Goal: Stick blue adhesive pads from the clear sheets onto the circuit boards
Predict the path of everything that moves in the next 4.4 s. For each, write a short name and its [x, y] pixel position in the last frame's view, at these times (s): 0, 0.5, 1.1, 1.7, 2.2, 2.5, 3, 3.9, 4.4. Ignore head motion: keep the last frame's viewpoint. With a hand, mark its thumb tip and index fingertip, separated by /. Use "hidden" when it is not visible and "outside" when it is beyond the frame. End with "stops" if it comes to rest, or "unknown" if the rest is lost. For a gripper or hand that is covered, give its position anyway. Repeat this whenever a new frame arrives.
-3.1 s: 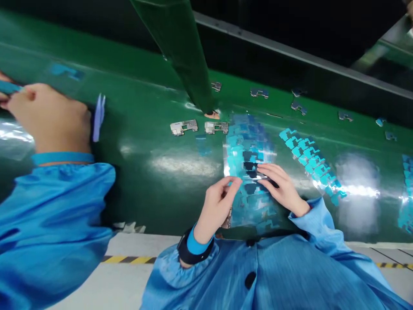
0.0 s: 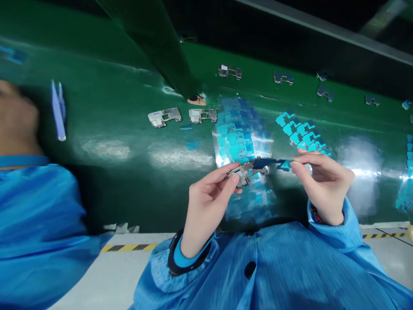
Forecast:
circuit board with metal shields: [247, 174] [241, 174] [239, 179] [238, 180] [235, 178] [235, 178] [234, 177] [238, 175] [242, 177]
blue adhesive pad: [270, 164] [247, 178] [239, 182] [238, 181] [235, 179] [235, 179] [234, 178] [238, 176] [242, 177]
left hand: [240, 175]/[239, 163] [237, 176]/[239, 164] [236, 193]/[240, 166] [238, 189]/[242, 166] [238, 188]/[242, 164] [237, 188]/[241, 165] [236, 189]/[240, 165] [239, 190]/[240, 165] [245, 185]/[243, 174]
right hand: [290, 164]/[292, 166] [275, 172]/[278, 170] [272, 175]/[275, 171] [274, 175]/[277, 172] [272, 173]/[275, 170] [272, 173]/[276, 171] [271, 172]/[275, 171] [272, 173]/[273, 170] [270, 176]/[272, 172]

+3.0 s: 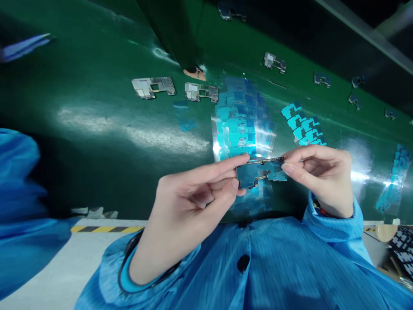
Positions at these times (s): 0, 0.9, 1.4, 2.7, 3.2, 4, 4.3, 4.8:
circuit board with metal shields: [259, 171] [263, 170] [268, 172] [271, 173] [283, 69] [306, 61] stops
circuit board with metal shields: [275, 63] [275, 63] [275, 63] [275, 63] [275, 63] [264, 141] [211, 162] [213, 200]
blue adhesive pad: [259, 173] [263, 170] [268, 172] [273, 172] [282, 69] [306, 59] stops
clear sheet of blue pads: [243, 144] [243, 144] [243, 144] [243, 144] [243, 144] [243, 144] [243, 144] [248, 154]
left hand: [242, 182]/[247, 155] [243, 183]/[247, 156] [250, 178]/[249, 166] [251, 173]/[248, 166] [229, 150]/[225, 135] [251, 161]/[246, 148] [209, 162]/[210, 165] [219, 157]/[222, 174]
right hand: [280, 168]/[285, 167] [280, 169]/[284, 165] [278, 171]/[282, 167] [280, 160]/[284, 153] [280, 82]/[279, 95] [270, 139]/[273, 134] [250, 167]/[251, 141] [256, 160]/[252, 152]

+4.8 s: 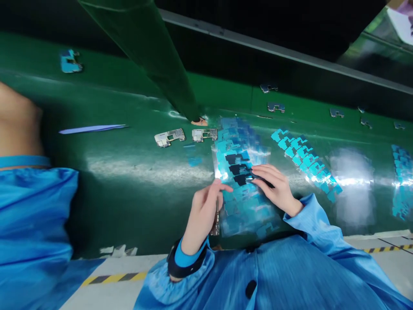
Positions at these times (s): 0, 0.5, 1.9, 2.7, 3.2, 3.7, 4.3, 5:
circuit board with metal shields: [216, 220] [214, 227] [216, 218] [223, 235] [246, 184] [247, 185] [245, 193] [242, 193]
blue adhesive pad: hidden [242, 190] [255, 188] [246, 188] [273, 180] [259, 191] [251, 192] [249, 192]
left hand: [221, 183]/[225, 198] [234, 184]/[234, 191] [222, 184]/[222, 192] [228, 189]/[233, 203] [241, 191]/[239, 175] [241, 192]/[242, 174] [246, 206]/[246, 180] [243, 206]/[245, 179]
right hand: [254, 181]/[250, 175] [257, 197]/[250, 184] [261, 187]/[265, 188] [262, 186]/[263, 187] [284, 180]/[285, 179] [280, 182]/[283, 181] [271, 183]/[273, 181] [268, 184]/[270, 181]

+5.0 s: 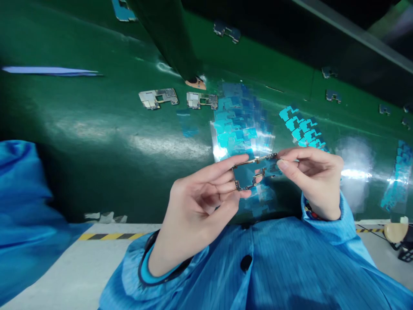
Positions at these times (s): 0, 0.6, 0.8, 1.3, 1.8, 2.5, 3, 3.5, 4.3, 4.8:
circuit board with metal shields: [255, 171] [255, 169] [256, 169] [257, 169] [257, 167] hidden hidden hidden [311, 79] [349, 76]
blue adhesive pad: [255, 171] [255, 170] [256, 170] [257, 170] [257, 168] hidden hidden hidden [310, 79] [349, 75]
left hand: [247, 187]/[252, 157] [247, 187]/[251, 157] [246, 186]/[251, 157] [255, 185]/[251, 157] [255, 182]/[250, 158] [251, 172]/[244, 168] [247, 174]/[245, 171] [245, 166]/[236, 162] [223, 157]/[225, 149] [227, 160]/[227, 157]
right hand: [276, 166]/[281, 162] [277, 166]/[281, 164] [277, 166]/[281, 164] [276, 166]/[282, 164] [277, 167]/[281, 165] [269, 171]/[272, 170] [264, 168]/[268, 169] [269, 153]/[273, 147] [306, 78]/[308, 77] [250, 183]/[245, 166]

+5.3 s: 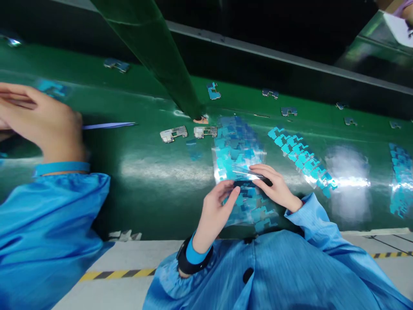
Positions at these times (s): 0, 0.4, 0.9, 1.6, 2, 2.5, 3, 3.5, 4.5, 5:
circuit board with metal shields: [174, 133] [174, 133] [174, 133] [174, 133] [174, 133] [175, 133] [168, 146] [240, 167] [254, 166] [252, 165]
blue adhesive pad: hidden [244, 190] [263, 192] [244, 180] [256, 164] [256, 165] [257, 165] [262, 166] [250, 152] [248, 152]
left hand: [238, 187]/[235, 186] [246, 185]/[249, 190] [235, 187]/[239, 191] [239, 183]/[243, 189] [217, 163]/[222, 156] [186, 132]/[151, 120] [164, 137]/[162, 136] [231, 169]/[226, 154] [244, 182]/[241, 160] [245, 181]/[240, 161]
right hand: [253, 181]/[248, 171] [252, 191]/[243, 185] [271, 188]/[270, 189] [262, 179]/[264, 181] [274, 171]/[273, 171] [273, 173]/[272, 172] [275, 172]/[273, 174] [280, 166]/[281, 167] [273, 163]/[277, 162] [273, 163]/[276, 163]

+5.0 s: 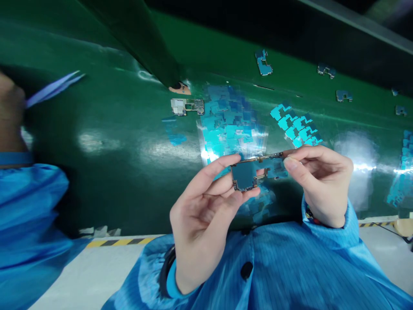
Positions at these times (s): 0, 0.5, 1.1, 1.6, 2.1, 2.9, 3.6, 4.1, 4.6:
circuit board with metal shields: hidden hidden hidden hidden hidden [244, 125] [280, 70] stops
blue adhesive pad: hidden hidden hidden hidden hidden [243, 125] [280, 69] stops
clear sheet of blue pads: [233, 152] [233, 152] [233, 152] [233, 152] [233, 152] [233, 152] [233, 152] [232, 190] [236, 184]
left hand: [244, 187]/[238, 159] [243, 187]/[239, 159] [244, 184]/[239, 159] [249, 176]/[240, 166] [249, 175]/[230, 183] [222, 156]/[211, 140] [209, 167]/[211, 159] [242, 189]/[245, 190] [242, 177]/[247, 177]
right hand: [284, 161]/[288, 162] [281, 163]/[286, 161] [280, 163]/[286, 162] [276, 166]/[282, 164] [269, 173]/[271, 175] [257, 125]/[259, 131] [250, 185]/[243, 167] [255, 186]/[247, 172] [254, 192]/[244, 187]

